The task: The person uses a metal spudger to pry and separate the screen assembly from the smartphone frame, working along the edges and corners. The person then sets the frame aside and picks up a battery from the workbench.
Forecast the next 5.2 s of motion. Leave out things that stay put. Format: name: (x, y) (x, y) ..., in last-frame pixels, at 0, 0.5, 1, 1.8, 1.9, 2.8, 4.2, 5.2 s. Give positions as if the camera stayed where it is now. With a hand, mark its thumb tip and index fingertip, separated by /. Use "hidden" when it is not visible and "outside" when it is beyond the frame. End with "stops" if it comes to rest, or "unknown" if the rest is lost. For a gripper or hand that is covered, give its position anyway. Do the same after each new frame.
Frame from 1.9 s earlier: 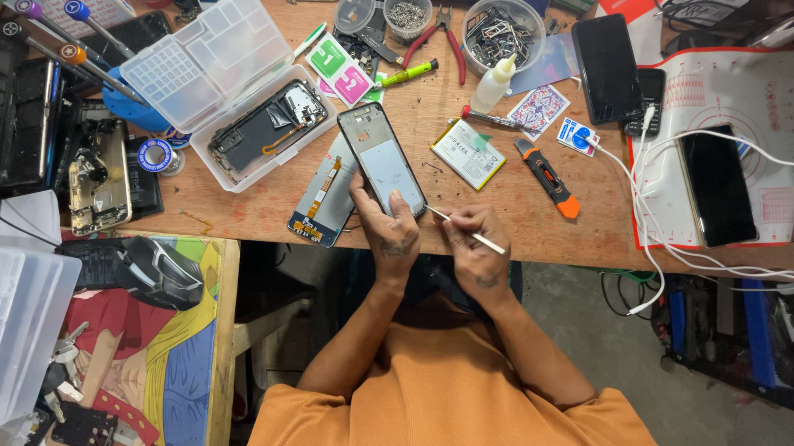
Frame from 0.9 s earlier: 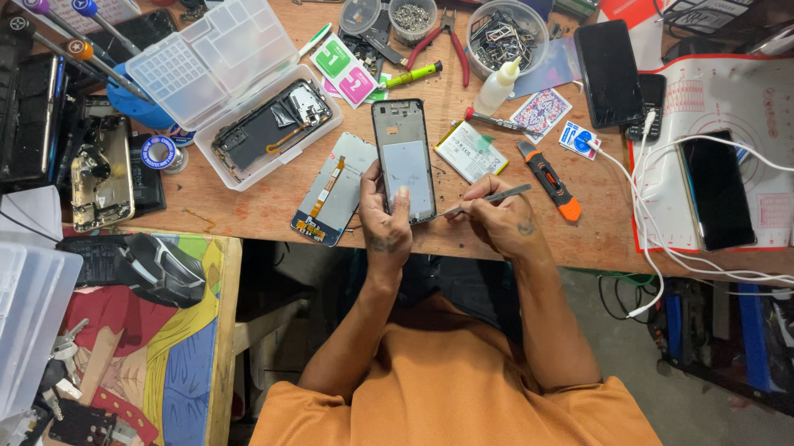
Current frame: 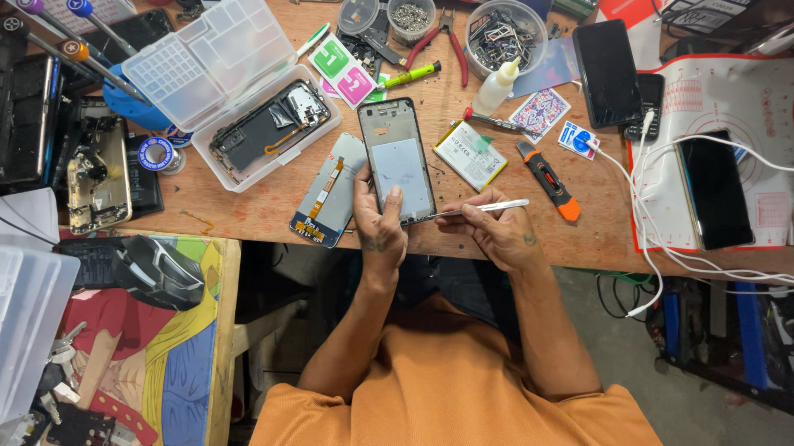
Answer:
black smartphone frame with grey inner plate: (397, 160) (396, 163) (416, 165) (406, 162) (405, 162) (409, 161) (407, 160) (415, 184)
left hand: (395, 189)/(381, 159) (394, 189)/(379, 160) (410, 194)/(399, 160) (402, 190)/(391, 160) (401, 192)/(390, 160) (403, 189)/(391, 159) (402, 190)/(391, 160) (434, 203)/(429, 195)
right hand: (471, 208)/(469, 206) (470, 212)/(471, 209) (464, 205)/(466, 208) (467, 207)/(462, 208) (468, 206)/(463, 207) (460, 201)/(466, 202) (470, 202)/(467, 200) (472, 192)/(464, 192)

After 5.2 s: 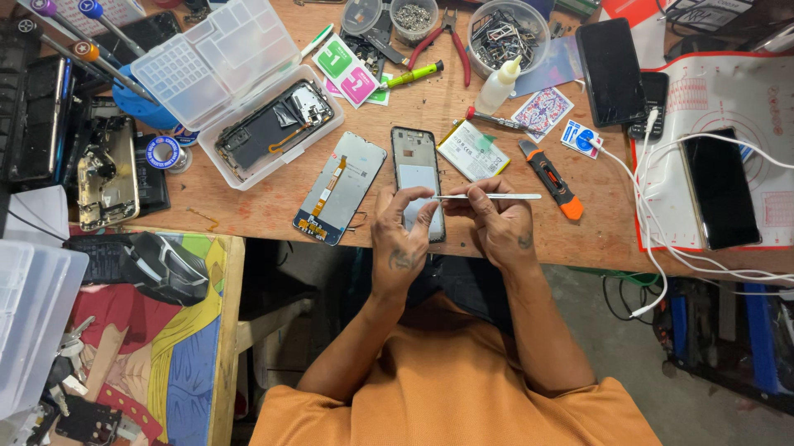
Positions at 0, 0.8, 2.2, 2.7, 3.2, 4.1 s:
black smartphone frame with grey inner plate: (418, 182) (412, 173) (398, 175) (394, 178) stops
thin metal spudger: (488, 196) (520, 228) (488, 220) (473, 249) (469, 251) (464, 254)
left hand: (437, 201)/(433, 193) (391, 193)/(401, 198) (414, 210)/(407, 204) (406, 199)/(385, 177) (406, 202)/(358, 160) (409, 202)/(347, 148)
right hand: (476, 190)/(468, 191) (502, 215)/(485, 204) (463, 212)/(466, 202) (453, 231)/(458, 230) stops

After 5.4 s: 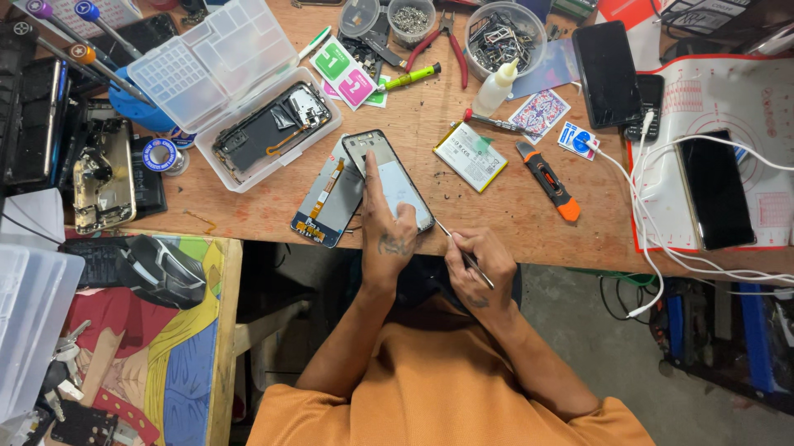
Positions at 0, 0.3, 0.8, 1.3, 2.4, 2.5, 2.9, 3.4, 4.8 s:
thin metal spudger: (465, 255) (459, 243) (460, 245) (462, 249) (461, 243) (455, 234) (458, 239) (463, 229) (450, 237)
right hand: (452, 237)/(460, 240) (442, 226)/(450, 225) (443, 227)/(452, 226) (447, 231)/(455, 231) (445, 226)/(454, 228) (438, 217)/(446, 215) (439, 223)/(451, 225) (441, 214)/(446, 209) (432, 221)/(436, 213)

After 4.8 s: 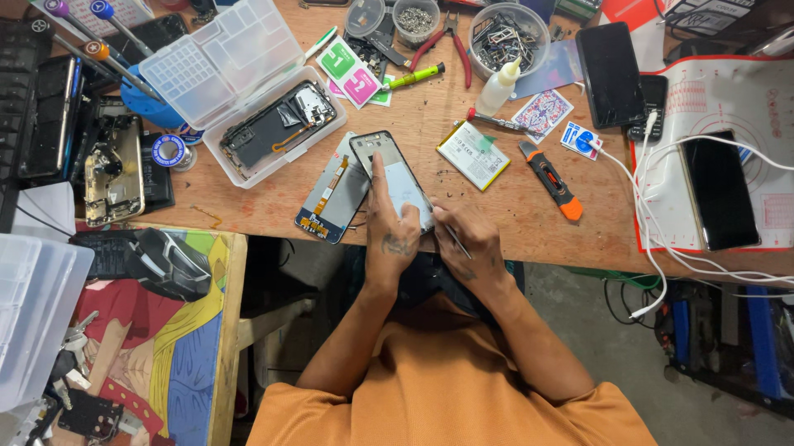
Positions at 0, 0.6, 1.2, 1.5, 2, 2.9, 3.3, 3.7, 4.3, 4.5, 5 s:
thin metal spudger: (453, 235) (455, 238) (453, 223) (453, 222) (455, 221) (456, 210) (500, 223) (486, 215) (471, 207) (476, 213) (461, 213)
right hand: (436, 219)/(440, 212) (439, 226)/(444, 219) (435, 208)/(445, 205) (434, 207)/(444, 204) (437, 206)/(446, 204) (436, 199)/(443, 196) (479, 202)/(462, 195) (434, 214)/(442, 208) (456, 182)/(464, 202) (458, 197)/(463, 212) (451, 203)/(464, 213)

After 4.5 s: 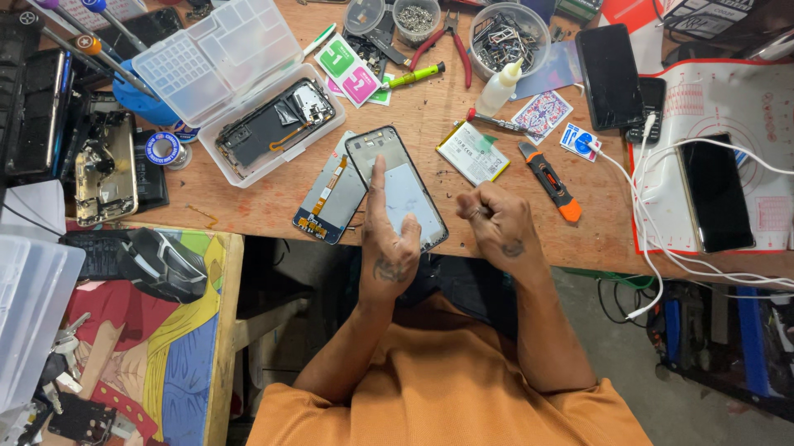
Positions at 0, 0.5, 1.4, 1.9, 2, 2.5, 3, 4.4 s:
thin metal spudger: (479, 211) (463, 211) (473, 254) (450, 254) (453, 253) (455, 252) (475, 218) (453, 214)
left hand: (407, 216)/(375, 157) (405, 215)/(374, 157) (405, 219)/(381, 158) (405, 218)/(383, 163) (405, 218)/(381, 161) (405, 218)/(381, 163) (411, 224)/(391, 161) (412, 232)/(397, 170)
right hand: (460, 195)/(465, 210) (453, 201)/(466, 211) (450, 233)/(442, 215) (436, 230)/(424, 211) (436, 230)/(429, 215) (435, 225)/(429, 210) (461, 198)/(453, 187) (437, 196)/(449, 203)

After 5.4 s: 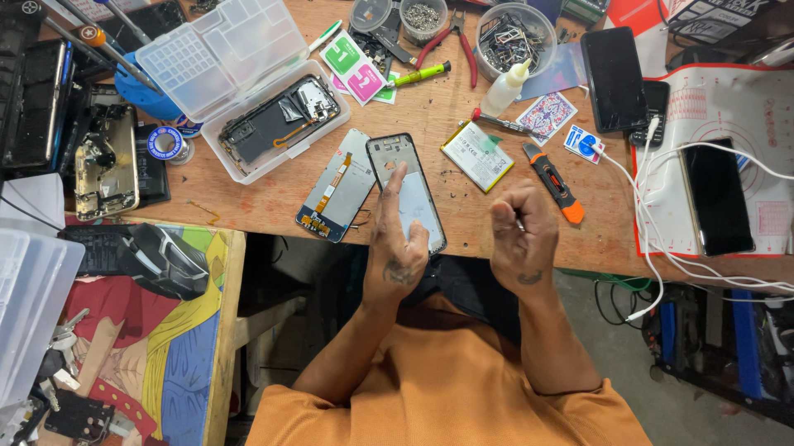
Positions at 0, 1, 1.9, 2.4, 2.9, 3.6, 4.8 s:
black smartphone frame with grey inner plate: (406, 195) (410, 195) (377, 187) (353, 185) (343, 185) (363, 180) (402, 191)
thin metal spudger: (517, 224) hidden hidden hidden hidden (434, 309) (452, 258)
white phone battery with yellow edges: (478, 156) (478, 156) (474, 152) (493, 142) stops
left hand: (414, 223)/(400, 164) (416, 225)/(402, 164) (386, 217)/(370, 158) (364, 212)/(344, 157) (356, 213)/(336, 155) (373, 210)/(343, 147) (409, 216)/(388, 158)
right hand: (495, 202)/(501, 214) (439, 201)/(440, 197) (476, 180)/(477, 160) (488, 197)/(481, 167) (451, 225)/(427, 206) (441, 309)/(406, 283) (438, 232)/(428, 214)

